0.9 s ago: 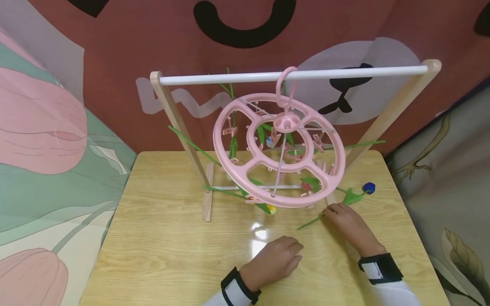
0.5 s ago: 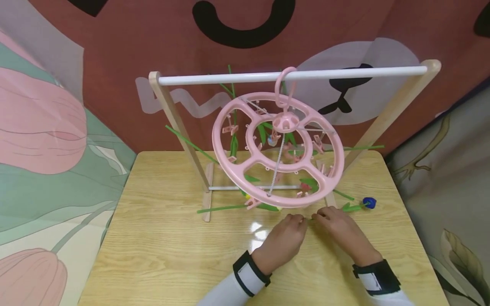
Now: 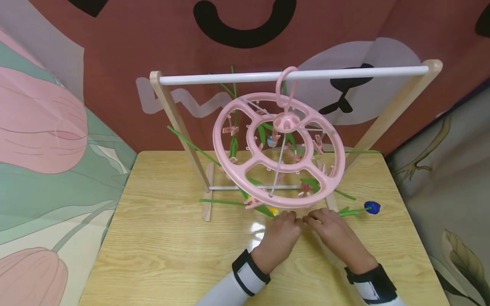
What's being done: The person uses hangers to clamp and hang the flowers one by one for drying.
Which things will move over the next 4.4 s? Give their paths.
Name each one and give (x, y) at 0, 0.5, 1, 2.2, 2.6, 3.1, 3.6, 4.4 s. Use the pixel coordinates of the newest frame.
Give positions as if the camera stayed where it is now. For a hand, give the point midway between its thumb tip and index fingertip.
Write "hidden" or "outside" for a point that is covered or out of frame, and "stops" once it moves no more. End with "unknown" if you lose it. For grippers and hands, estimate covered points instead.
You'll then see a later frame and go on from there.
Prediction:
blue artificial flower with green stem: (344, 213) (316, 222) (303, 220) (277, 218) (275, 222) (279, 220) (279, 214) hidden
left hand: (295, 228) (281, 229) (262, 224) (296, 217) (299, 223) (304, 225) (305, 221) unknown
right hand: (312, 222) (325, 223) (328, 220) (307, 227) (309, 223) (308, 201) (302, 204) unknown

